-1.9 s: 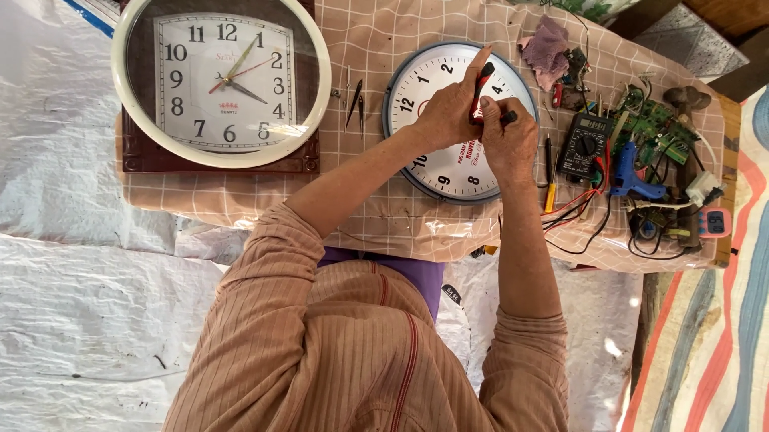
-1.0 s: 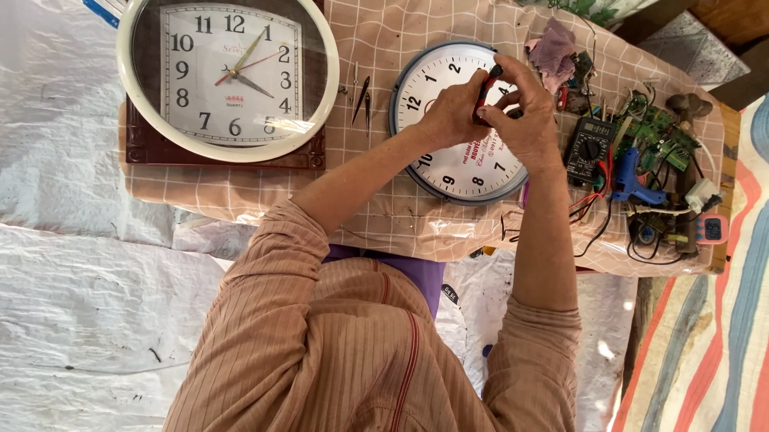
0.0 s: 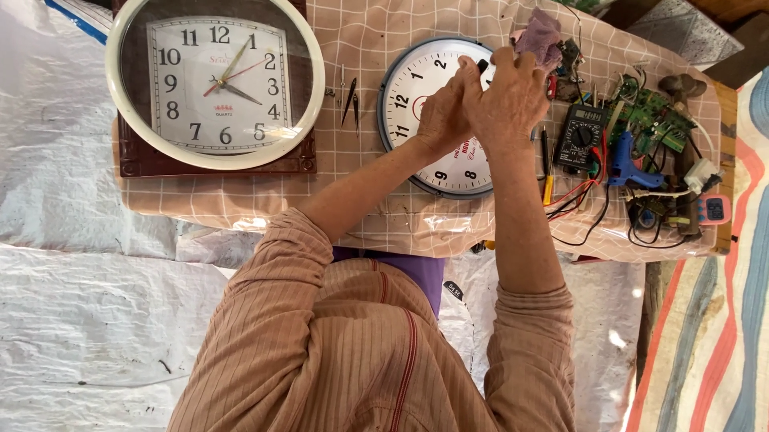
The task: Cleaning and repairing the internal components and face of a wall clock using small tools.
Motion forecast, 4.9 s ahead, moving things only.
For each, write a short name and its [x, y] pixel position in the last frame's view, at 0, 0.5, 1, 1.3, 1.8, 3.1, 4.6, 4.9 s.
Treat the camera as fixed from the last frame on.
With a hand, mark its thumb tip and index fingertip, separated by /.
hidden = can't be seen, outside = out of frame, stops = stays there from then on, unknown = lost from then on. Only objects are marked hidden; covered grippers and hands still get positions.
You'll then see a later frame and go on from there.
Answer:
red and black pliers: [479, 77] [480, 83] [485, 94] [486, 85] [486, 83] [486, 91] stops
left hand: [487, 108]/[471, 77] [464, 121]/[484, 80] [465, 127]/[497, 106] [478, 127]/[497, 79] [489, 109]/[479, 68] [467, 104]/[470, 95] [463, 121]/[500, 82] [468, 126]/[496, 70]
right hand: [465, 57]/[495, 60] [475, 72]/[486, 69] [482, 96]/[480, 59] [472, 87]/[500, 24] [487, 72]/[539, 33] [485, 73]/[550, 46] [477, 95]/[509, 30] [479, 99]/[484, 43]

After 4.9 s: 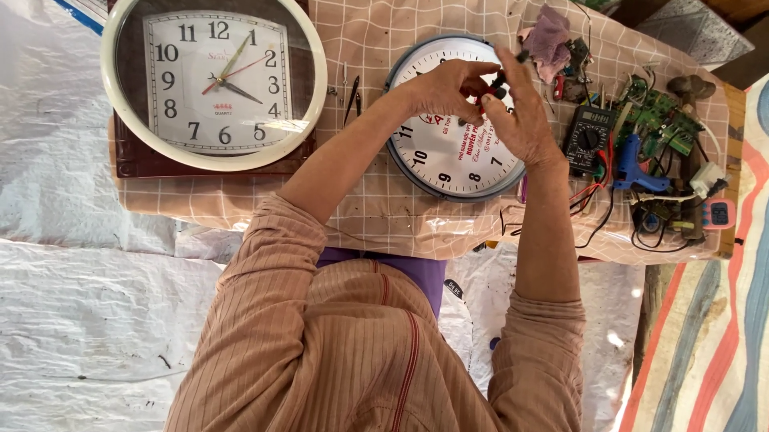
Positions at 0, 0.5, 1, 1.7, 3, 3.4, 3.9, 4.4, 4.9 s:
red and black pliers: [490, 92] [493, 91] [491, 81] [501, 76] [499, 91] [498, 89] [488, 80] [488, 96] [490, 98]
left hand: [476, 127]/[506, 70] [498, 116]/[487, 89] [483, 99]/[478, 83] [477, 113]/[485, 87] [487, 128]/[516, 61] [484, 119]/[509, 78] [496, 103]/[479, 66] [476, 96]/[483, 81] [475, 96]/[487, 79]
right hand: [488, 101]/[495, 43] [494, 93]/[537, 54] [490, 65]/[590, 61] [498, 64]/[518, 61] [492, 94]/[500, 40] [498, 98]/[499, 40] [484, 77]/[538, 36] [516, 81]/[535, 51] [521, 85]/[537, 54]

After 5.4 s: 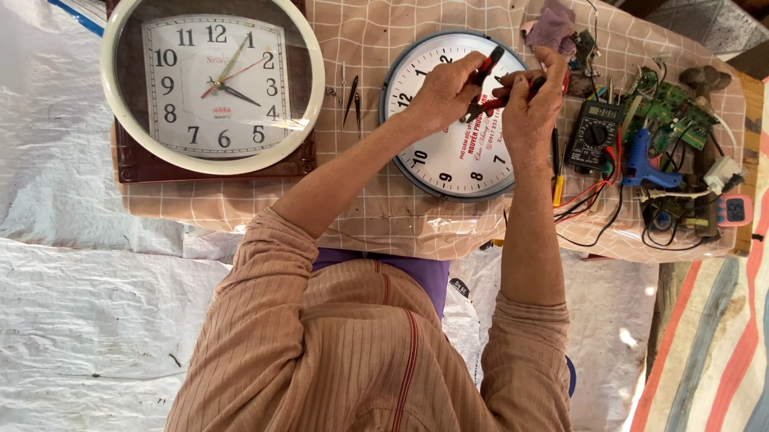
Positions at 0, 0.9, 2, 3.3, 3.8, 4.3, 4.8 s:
red and black pliers: [488, 92] [484, 94] [490, 88] [491, 93] [486, 68] [503, 95] [494, 85]
left hand: [476, 88]/[485, 75] [473, 97]/[474, 83] [475, 125]/[506, 79] [502, 107]/[478, 82] [479, 95]/[473, 70] [471, 116]/[505, 72] [495, 127]/[518, 57]
right hand: [523, 80]/[538, 50] [514, 72]/[555, 44] [490, 94]/[517, 20] [505, 73]/[548, 47] [469, 62]/[539, 45] [494, 93]/[526, 50] [493, 101]/[526, 28]

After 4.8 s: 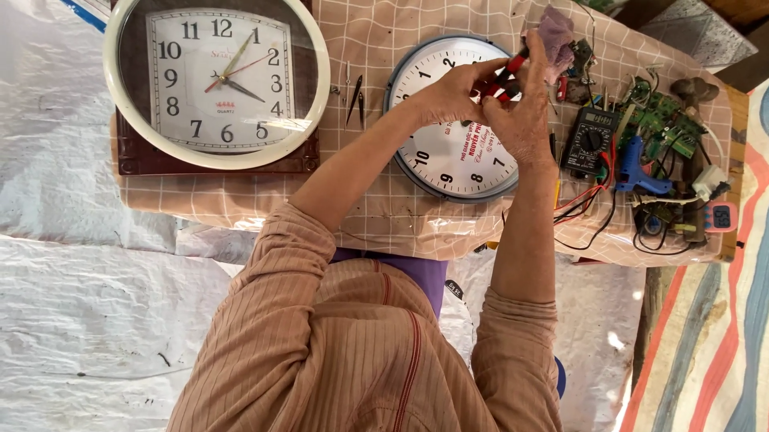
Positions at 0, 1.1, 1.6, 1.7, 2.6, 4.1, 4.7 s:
red and black pliers: [496, 88] [501, 87] [509, 98] [504, 96] [505, 102] [367, 172] [370, 185]
small metal nut: hidden hidden hidden hidden hidden [458, 122] [392, 97]
left hand: [495, 128]/[519, 61] [490, 106]/[481, 79] [476, 122]/[510, 78] [480, 122]/[524, 80] [479, 128]/[492, 114] [358, 180]/[374, 159] [360, 199]/[379, 173]
right hand: [495, 103]/[531, 33] [485, 68]/[590, 64] [499, 104]/[561, 39] [506, 111]/[555, 34] [487, 84]/[557, 51] [462, 128]/[460, 113] [393, 110]/[389, 108]

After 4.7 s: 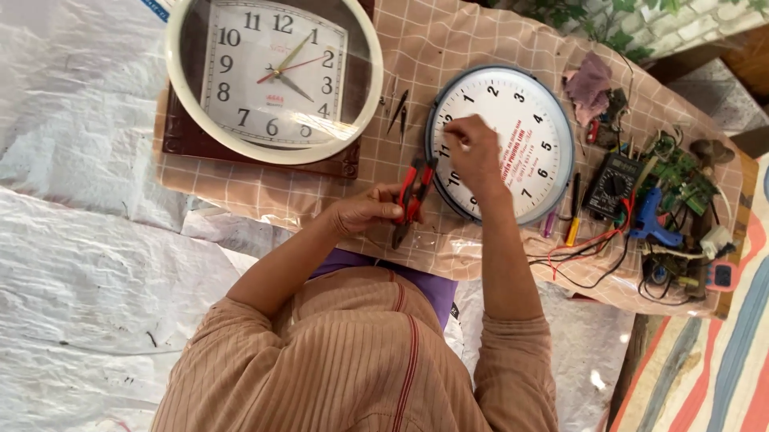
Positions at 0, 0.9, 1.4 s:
right hand: [446, 133]/[443, 130] [498, 151]/[499, 139] [500, 159]/[500, 150]

